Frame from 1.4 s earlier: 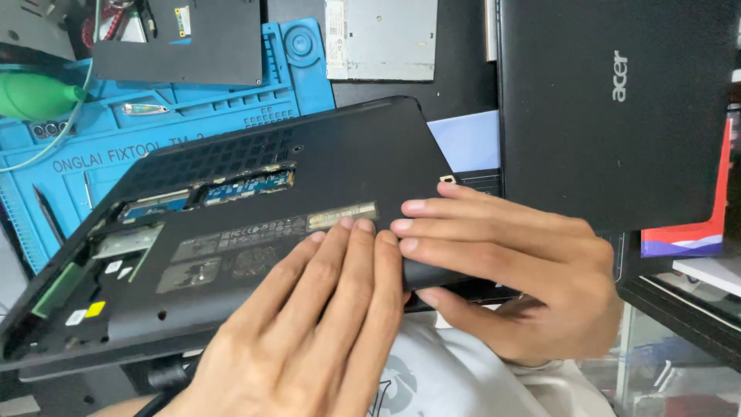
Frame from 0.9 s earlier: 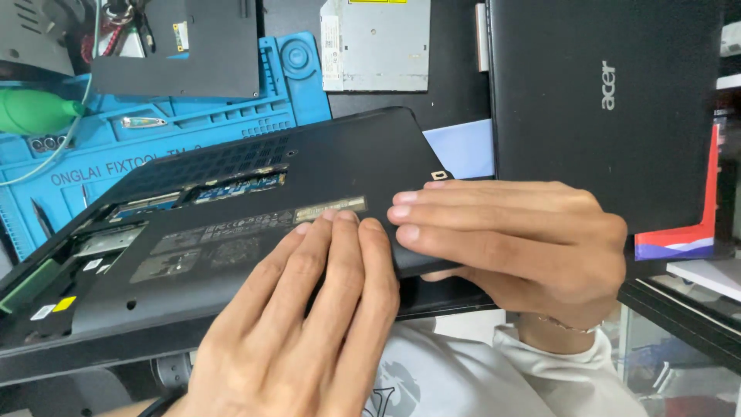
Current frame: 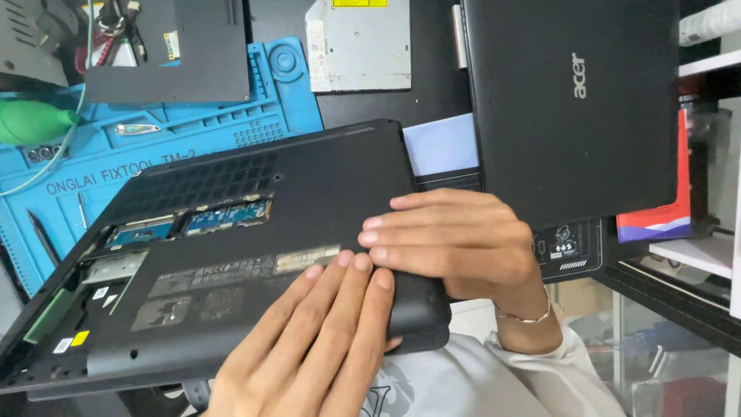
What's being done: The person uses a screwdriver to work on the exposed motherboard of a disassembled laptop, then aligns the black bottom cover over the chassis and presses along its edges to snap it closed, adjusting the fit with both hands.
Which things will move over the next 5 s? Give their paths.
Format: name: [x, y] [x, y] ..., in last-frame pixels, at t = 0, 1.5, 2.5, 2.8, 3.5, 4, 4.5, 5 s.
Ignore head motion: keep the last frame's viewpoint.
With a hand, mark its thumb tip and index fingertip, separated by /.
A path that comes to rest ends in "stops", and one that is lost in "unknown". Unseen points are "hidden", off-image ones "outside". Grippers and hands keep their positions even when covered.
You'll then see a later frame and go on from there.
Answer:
black upside-down laptop: [249, 237] [290, 236] stops
left hand: [387, 321]/[372, 269] [329, 326]/[352, 293] [172, 215]/[152, 183] [213, 202]/[196, 164] [218, 213]/[196, 163] [210, 220]/[171, 172] [206, 246]/[159, 206] [214, 270]/[165, 234]
right hand: [408, 256]/[385, 243] [381, 154]/[393, 119] [361, 124]/[373, 117] [318, 137]/[346, 131] [289, 188]/[284, 133] [302, 220]/[286, 165] [302, 221]/[291, 167] [316, 227]/[306, 177]

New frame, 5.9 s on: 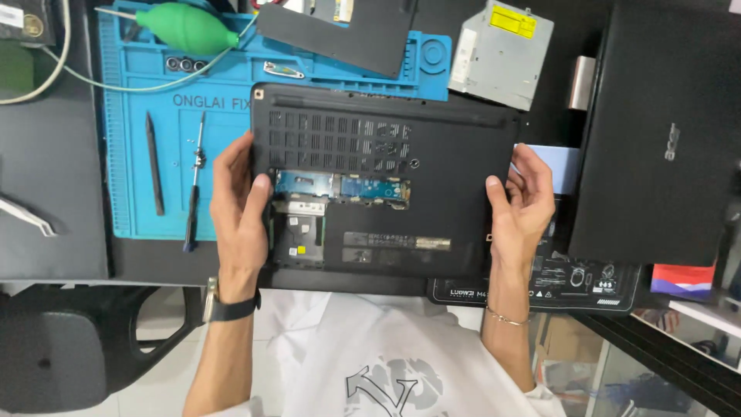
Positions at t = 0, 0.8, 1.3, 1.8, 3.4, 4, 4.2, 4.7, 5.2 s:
black L-shaped cover panel: [357, 44] [357, 44] [357, 44] [357, 44] hidden [366, 203] [353, 182] [344, 183] [325, 193]
black-handled precision screwdriver: [195, 185] [189, 197] [203, 181] [210, 179] [201, 181] [208, 170] stops
left hand: [264, 180]/[248, 140] [188, 217]/[171, 211] [206, 212]/[201, 216] [211, 207]/[203, 210] [206, 205]/[198, 208] [315, 230]/[301, 206] [336, 250]/[316, 237] [320, 216]/[323, 143] [326, 232]/[262, 192]
right hand: [488, 182]/[518, 149] [416, 213]/[429, 172] [428, 212]/[442, 171] [494, 79]/[575, 33] unknown

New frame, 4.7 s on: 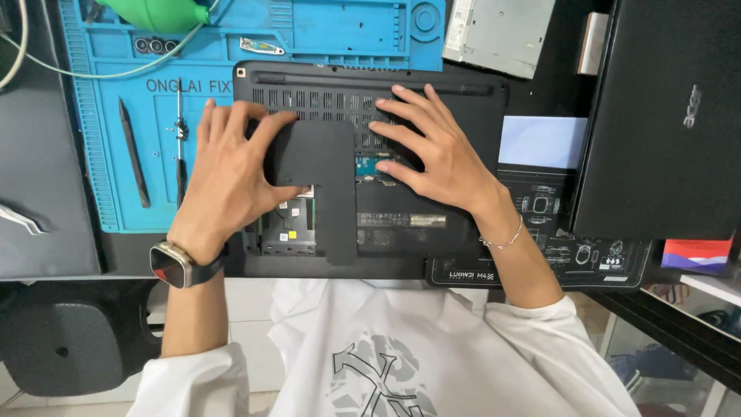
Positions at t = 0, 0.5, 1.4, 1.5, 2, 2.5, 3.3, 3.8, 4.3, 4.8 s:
black L-shaped cover panel: [324, 160] [305, 171] [288, 173] [288, 173] [233, 174] [247, 178] [288, 177] stops
left hand: [301, 196]/[297, 117] [309, 212]/[237, 174] [300, 213]/[229, 185] [302, 213]/[233, 184] [261, 214]/[182, 200] [263, 215]/[188, 197] [304, 218]/[227, 190] [308, 217]/[228, 194] [306, 214]/[227, 189] [298, 214]/[230, 188]
right hand: [379, 173]/[373, 129] [373, 211]/[358, 152] [379, 193]/[389, 153] [381, 193]/[389, 152] [391, 186]/[390, 162] [396, 181]/[400, 173] [397, 176]/[391, 156] [389, 170]/[383, 153] stops

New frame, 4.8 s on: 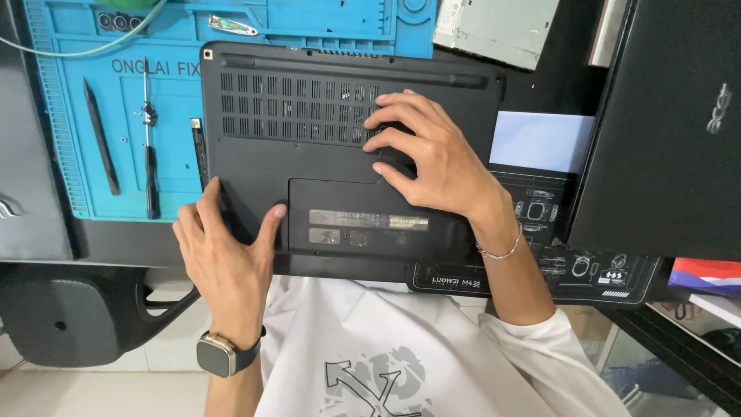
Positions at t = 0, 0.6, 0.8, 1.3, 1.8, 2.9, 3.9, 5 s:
left hand: [283, 210]/[210, 182] [267, 207]/[221, 192] [268, 208]/[223, 193] [259, 215]/[216, 188] [251, 213]/[223, 193] [285, 215]/[229, 180] [293, 212]/[290, 161] [314, 211]/[316, 160]
right hand: [380, 169]/[376, 151] [379, 166]/[373, 150] [378, 168]/[373, 151] [361, 192]/[367, 149] [360, 192]/[361, 154] [385, 172]/[392, 161] [327, 220]/[315, 167] [349, 209]/[351, 162]

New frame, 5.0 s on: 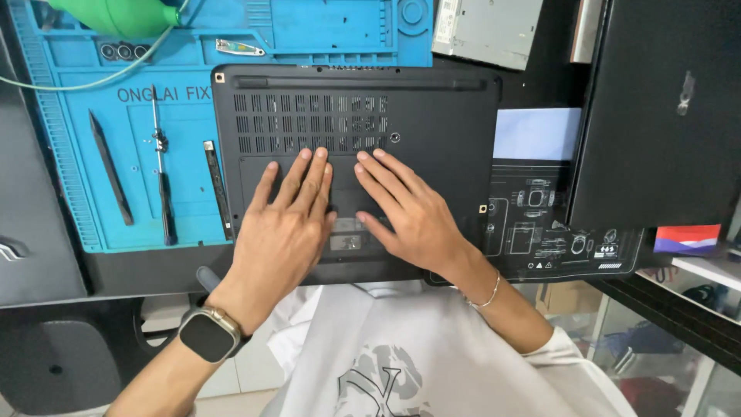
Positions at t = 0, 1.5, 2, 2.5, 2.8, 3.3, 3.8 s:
left hand: [331, 224]/[328, 174] [294, 224]/[290, 174] [308, 259]/[289, 200] [313, 263]/[292, 197] [288, 217]/[281, 224] [299, 221]/[298, 258] [314, 279]/[300, 254]
right hand: [364, 218]/[363, 173] [317, 257]/[305, 197] [320, 269]/[302, 195] [315, 267]/[304, 191] [320, 280]/[306, 191] [331, 279]/[311, 193] [332, 278]/[315, 207]

